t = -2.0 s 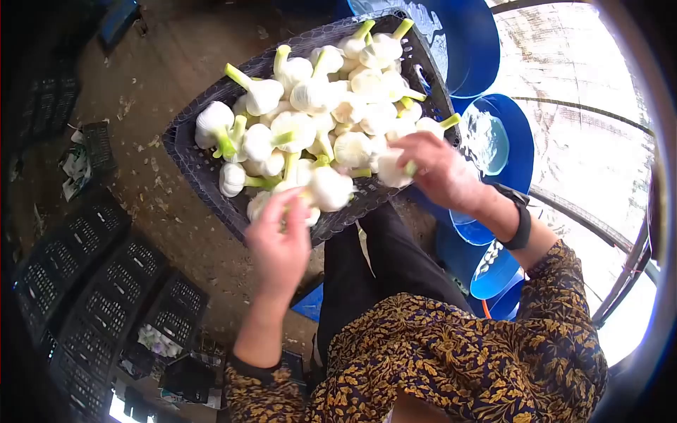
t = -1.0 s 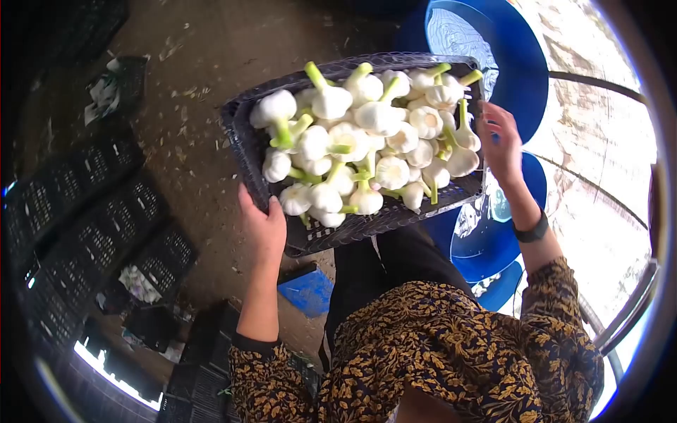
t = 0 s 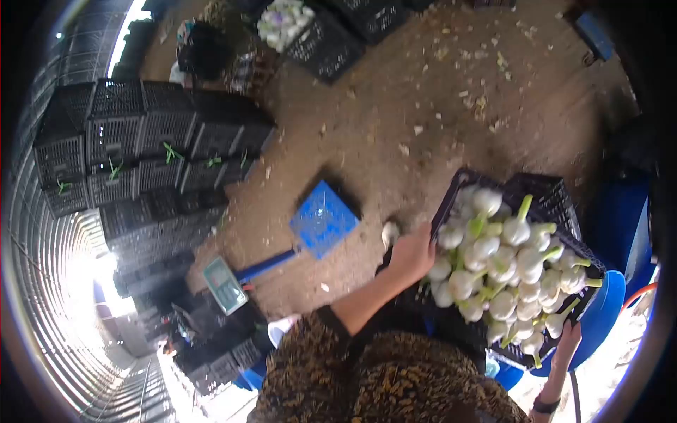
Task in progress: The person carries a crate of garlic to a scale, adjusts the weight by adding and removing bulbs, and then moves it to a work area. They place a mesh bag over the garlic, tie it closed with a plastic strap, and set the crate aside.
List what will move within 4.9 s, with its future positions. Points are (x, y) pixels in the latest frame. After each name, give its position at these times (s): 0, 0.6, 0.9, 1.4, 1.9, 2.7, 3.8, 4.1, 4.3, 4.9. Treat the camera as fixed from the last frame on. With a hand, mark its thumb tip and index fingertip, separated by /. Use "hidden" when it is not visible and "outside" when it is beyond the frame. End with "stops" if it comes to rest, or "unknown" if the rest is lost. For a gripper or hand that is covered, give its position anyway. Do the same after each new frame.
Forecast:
black plastic crate of garlic: (510, 270) (473, 301) (388, 335) (304, 312) (309, 282) (318, 278) stops
handful of garlic bulbs: hidden hidden hidden hidden hidden hidden hidden (278, 282) (277, 281) (313, 306)
left hand: (432, 243)/(427, 225) (378, 321)/(367, 315) (318, 354)/(313, 348) (329, 351)/(328, 349) (353, 326)/(350, 324) (388, 339)/(387, 345) (349, 357)/(351, 350) (322, 309)/(325, 300) (302, 298)/(306, 288) (305, 310)/(310, 293)
right hand: (569, 320)/(566, 318) (591, 294)/(590, 281) (560, 314)/(560, 289) (268, 257)/(272, 244) (258, 232)/(258, 223) (259, 254)/(240, 240) (273, 284)/(265, 281) (281, 277)/(271, 278) (282, 276)/(271, 278) (272, 285)/(266, 286)

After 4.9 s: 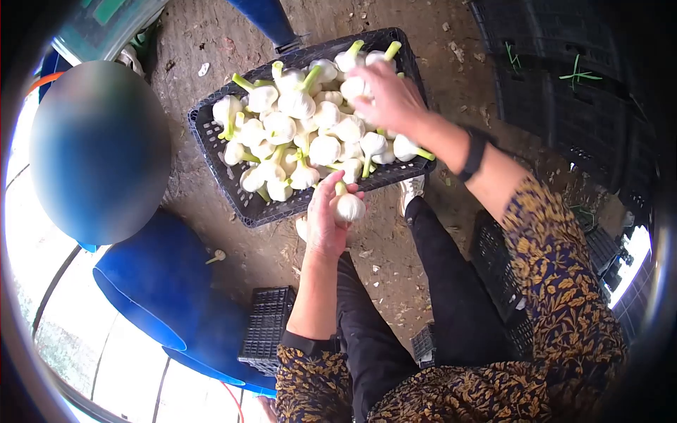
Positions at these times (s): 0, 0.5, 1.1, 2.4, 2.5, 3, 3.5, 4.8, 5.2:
handful of garlic bulbs: (347, 206) (346, 223) (186, 305) hidden hidden hidden hidden hidden hidden
handful of garlic bulbs: hidden hidden hidden hidden hidden (372, 159) (330, 248) (101, 312) hidden
left hand: (328, 178)/(341, 174) (326, 196)/(355, 198) (169, 293)/(173, 279) (288, 255)/(297, 241) (289, 255)/(296, 243) (355, 237)/(350, 224) (342, 245)/(339, 242) (88, 316)/(92, 294) (146, 290)/(157, 281)
right hand: (356, 101)/(351, 76) (321, 125)/(320, 100) (212, 323)/(207, 278) (410, 229)/(409, 211) (396, 210)/(393, 194) (373, 160)/(367, 150) (324, 108)/(329, 91) (294, 320)/(288, 280) (322, 314)/(321, 281)

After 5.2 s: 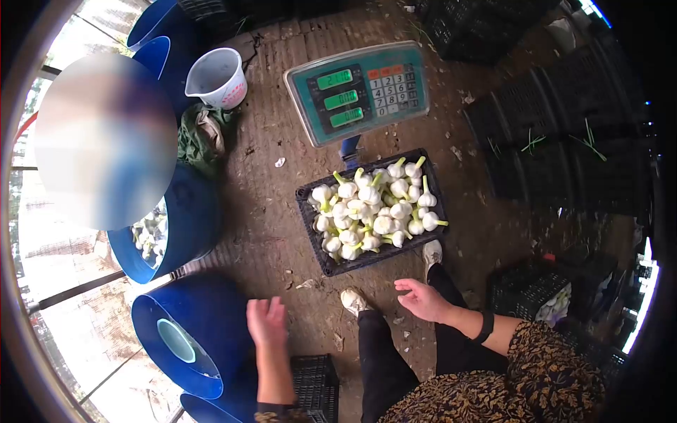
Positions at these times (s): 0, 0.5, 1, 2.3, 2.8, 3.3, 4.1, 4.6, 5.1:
handful of garlic bulbs: hidden (398, 236) (402, 233) (381, 280) (389, 284) (333, 286) hidden hidden hidden
handful of garlic bulbs: hidden hidden hidden hidden hidden hidden (429, 198) (424, 195) (401, 253)
left hand: (252, 300)/(257, 298) (394, 291)/(389, 288) (390, 273)/(388, 271) (372, 273)/(383, 270) (366, 279)/(397, 270) (300, 282)/(332, 265) (354, 285)/(358, 284) (398, 260)/(400, 259) (391, 250)/(389, 244)
right hand: (400, 301)/(397, 283) (427, 253)/(426, 244) (403, 240)/(407, 227) (405, 213)/(404, 201) (408, 263)/(404, 239) (428, 294)/(426, 272) (439, 257)/(437, 246) (426, 201)/(421, 194) (393, 164)/(396, 169)

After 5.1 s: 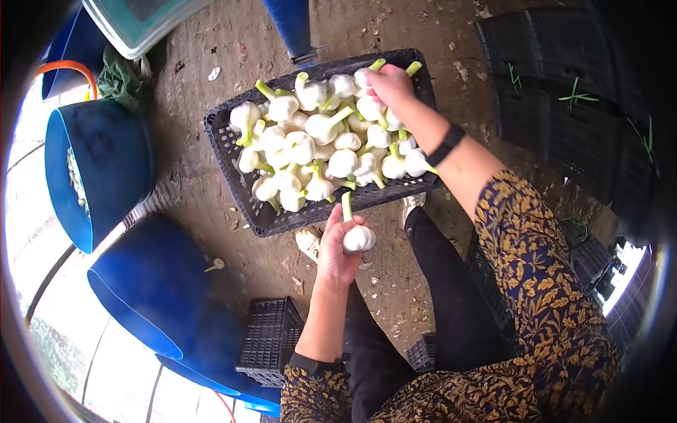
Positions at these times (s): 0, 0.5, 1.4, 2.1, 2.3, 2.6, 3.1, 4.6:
handful of garlic bulbs: (358, 237) (352, 241) (299, 299) (139, 372) (54, 279) hidden hidden hidden
left hand: (347, 217)/(345, 201) (349, 223)/(357, 197) (283, 259)/(312, 230) (128, 327)/(134, 306) (61, 316)/(65, 278) (156, 296)/(173, 285) (321, 295)/(330, 284) (299, 292)/(293, 274)
right hand: (364, 69)/(370, 77) (351, 200)/(355, 204) (343, 237)/(343, 235) (341, 344)/(351, 287) (362, 343)/(368, 301) (356, 275)/(358, 252) (335, 125)/(334, 104) (369, 171)/(375, 169)

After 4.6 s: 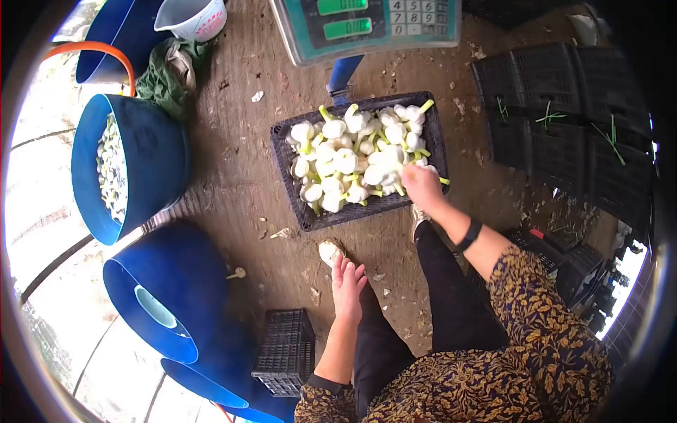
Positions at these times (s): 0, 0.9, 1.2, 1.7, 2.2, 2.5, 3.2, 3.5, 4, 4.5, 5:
black plastic crate of garlic: (361, 159) (361, 159) (361, 159) (361, 159) (361, 159) (361, 159) (361, 159) (361, 159) (361, 159) (367, 154) (406, 178)
small garlic bulb: hidden hidden hidden (348, 176) (378, 278) (385, 278) hidden hidden hidden hidden hidden
left hand: (349, 264)/(340, 255) (345, 275)/(335, 266) (346, 277)/(337, 267) (343, 280)/(337, 270) (377, 267)/(373, 256) (386, 267)/(383, 260) (98, 270)/(115, 257) (273, 270)/(274, 266) (325, 246)/(316, 239) (291, 195)/(287, 190) (309, 172)/(306, 166)
right hand: (401, 174)/(403, 174) (383, 221)/(382, 213) (366, 194)/(366, 184) (351, 176)/(356, 178) (400, 287)/(396, 281) (409, 284)/(404, 278) (454, 305)/(451, 297) (457, 305)/(453, 297) (464, 219)/(465, 210) (430, 146)/(433, 140) (465, 210)/(466, 209)

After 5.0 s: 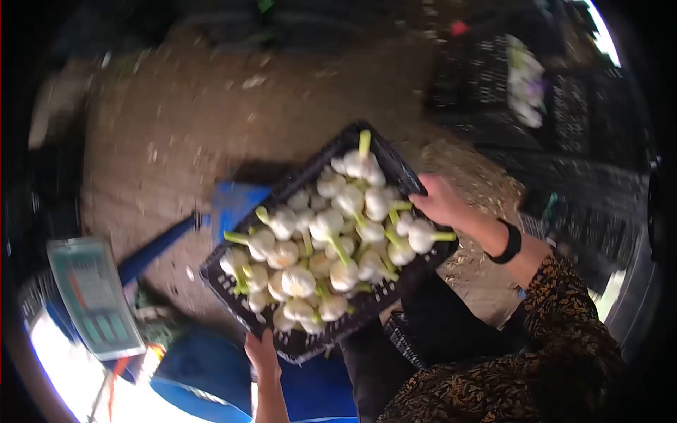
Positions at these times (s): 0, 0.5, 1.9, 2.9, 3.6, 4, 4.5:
black plastic crate of garlic: (328, 243) (494, 266) (546, 64) (554, 75) (550, 78) stops
white garlic bulb: hidden hidden hidden hidden hidden (565, 69) (589, 116)
left hand: (268, 331)/(263, 326) (328, 336)/(324, 317) (539, 1)/outside (547, 9)/(541, 3) stops
right hand: (414, 197)/(415, 189) (553, 305)/(552, 295) (564, 163)/(560, 166) (565, 154)/(558, 166) (584, 94)/(584, 99) (565, 65)/(566, 64) (591, 124)/(592, 126)

